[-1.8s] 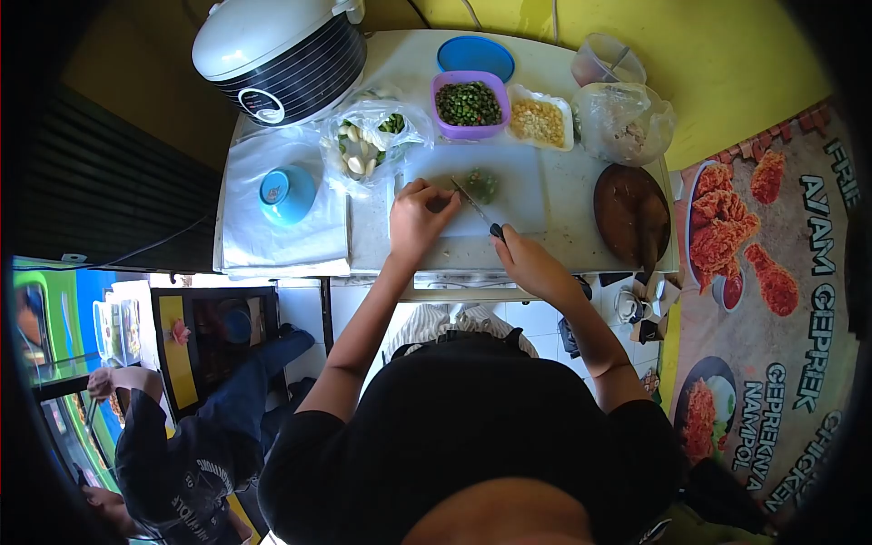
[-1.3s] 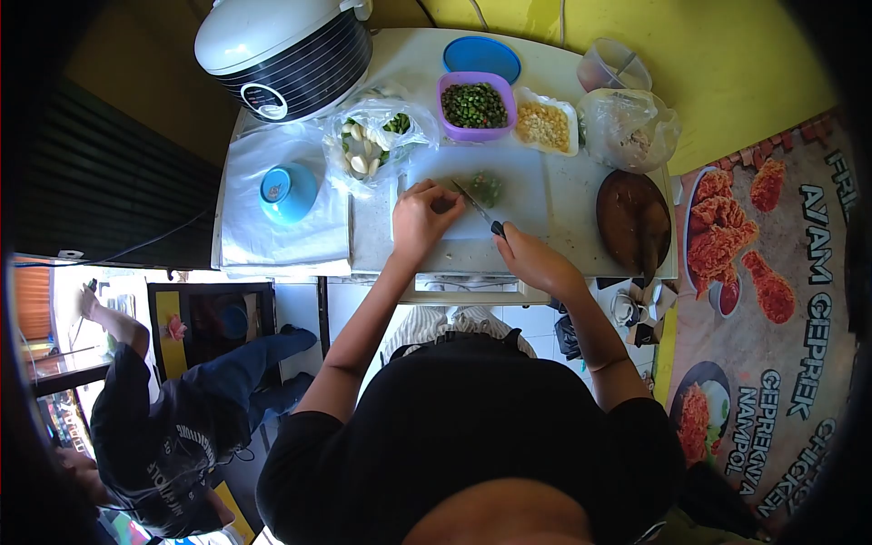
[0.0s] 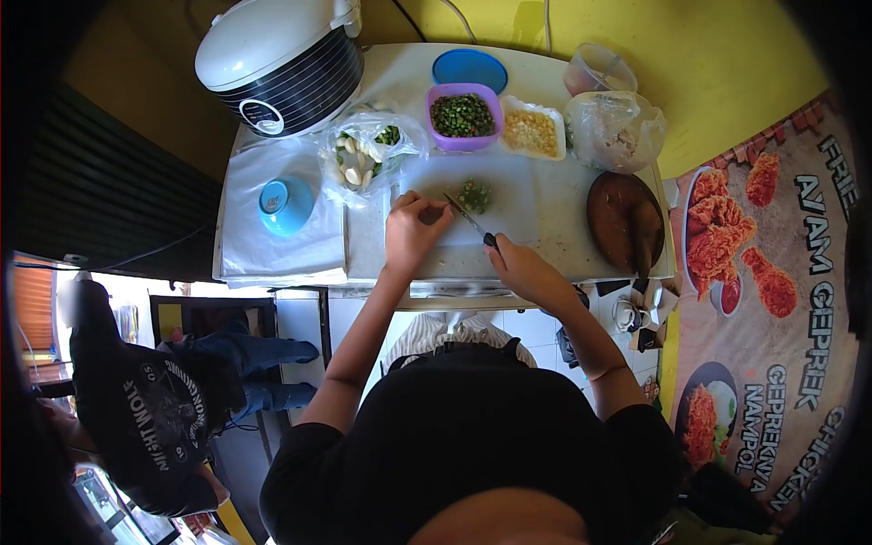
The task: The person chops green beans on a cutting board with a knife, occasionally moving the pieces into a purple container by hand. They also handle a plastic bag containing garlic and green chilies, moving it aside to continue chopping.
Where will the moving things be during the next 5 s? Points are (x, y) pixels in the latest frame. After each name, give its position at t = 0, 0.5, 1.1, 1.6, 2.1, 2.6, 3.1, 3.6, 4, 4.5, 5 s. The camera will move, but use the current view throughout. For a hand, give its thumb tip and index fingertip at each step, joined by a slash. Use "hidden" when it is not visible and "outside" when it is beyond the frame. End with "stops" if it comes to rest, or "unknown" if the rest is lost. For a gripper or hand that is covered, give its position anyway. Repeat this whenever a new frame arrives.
black-handled kitchen knife: (477, 226) (474, 229) (518, 214) (503, 199) (459, 210) (489, 223) (479, 229) (474, 231) (483, 241) (478, 234) (490, 242)
small green chili: hidden hidden hidden hidden (376, 168) (406, 189) (452, 204) stops
left hand: (446, 212)/(441, 206) (445, 211)/(441, 206) (457, 208)/(452, 206) (355, 179)/(353, 171) (375, 174)/(370, 168) (404, 198)/(405, 187) (449, 214)/(445, 209) stops
right hand: (486, 250)/(500, 254) (484, 253)/(494, 256) (522, 233)/(522, 239) (512, 217)/(507, 226) (469, 226)/(474, 230) (497, 237)/(506, 249) (489, 248)/(494, 255) (478, 252)/(490, 252) (490, 261)/(500, 260) (486, 255)/(496, 253) (503, 261)/(509, 268)

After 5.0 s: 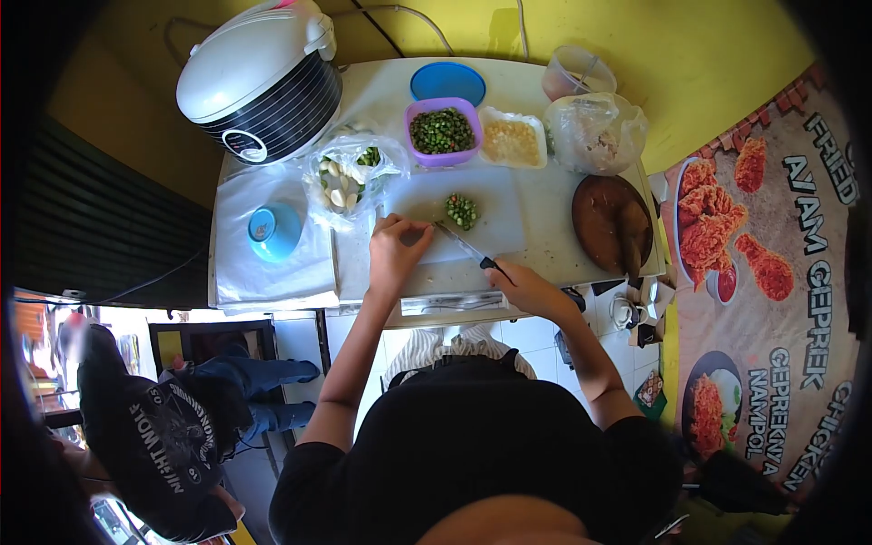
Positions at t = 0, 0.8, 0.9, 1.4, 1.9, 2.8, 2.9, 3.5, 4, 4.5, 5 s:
black-handled kitchen knife: (476, 255) (507, 207) (498, 204) (451, 238) (473, 237) (475, 241) (474, 243) (468, 243) (470, 251) (465, 248) (457, 249)
small green chili: hidden hidden hidden (358, 191) (361, 195) (432, 219) (435, 219) (440, 221) stops
left hand: (427, 231)/(423, 226) (339, 196)/(339, 186) (348, 197)/(347, 191) (356, 204)/(354, 197) (359, 205)/(358, 198) (431, 230)/(425, 219) (430, 230)/(426, 220) (435, 229)/(431, 224) stops
right hand: (490, 273)/(496, 280) (517, 224)/(507, 231) (509, 221)/(498, 228) (473, 248)/(459, 217) (494, 259)/(478, 232) (490, 263)/(479, 230) (488, 265)/(478, 232) (482, 274)/(467, 238) (486, 283)/(471, 246) (479, 276)/(466, 242) (468, 279)/(455, 242)

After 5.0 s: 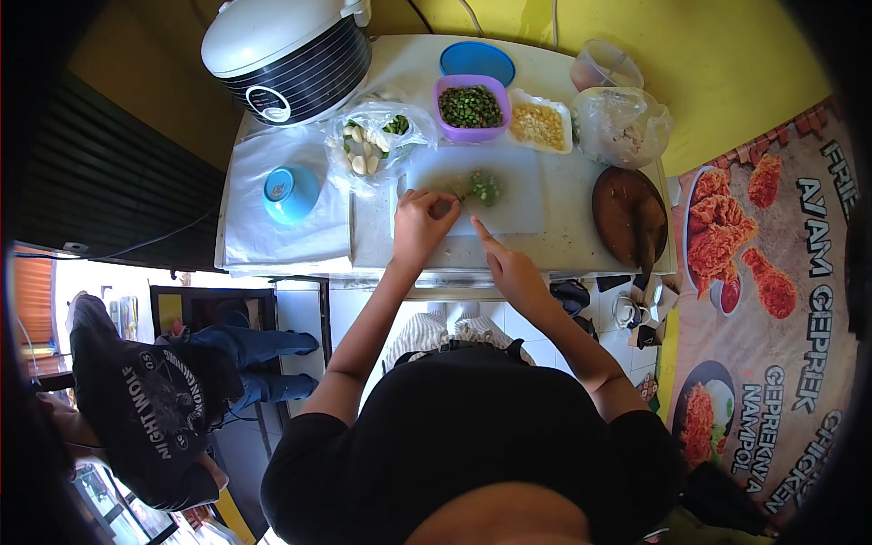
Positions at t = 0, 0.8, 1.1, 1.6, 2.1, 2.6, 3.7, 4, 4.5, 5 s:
black-handled kitchen knife: (478, 225) (486, 227) (500, 213) (479, 200) (469, 204) (481, 213) (492, 221) stops
small green chili: hidden hidden hidden hidden hidden (348, 140) (464, 201) stops
left hand: (454, 206)/(451, 204) (444, 193)/(446, 180) (355, 172)/(354, 160) (341, 143)/(340, 138) (347, 146)/(339, 141) (348, 146)/(339, 144) (460, 207)/(452, 203) stops
right hand: (486, 256)/(477, 217) (499, 254)/(493, 218) (509, 238)/(503, 203) (491, 222)/(480, 188) (487, 224)/(469, 193) (496, 231)/(481, 200) (502, 249)/(495, 213) stops

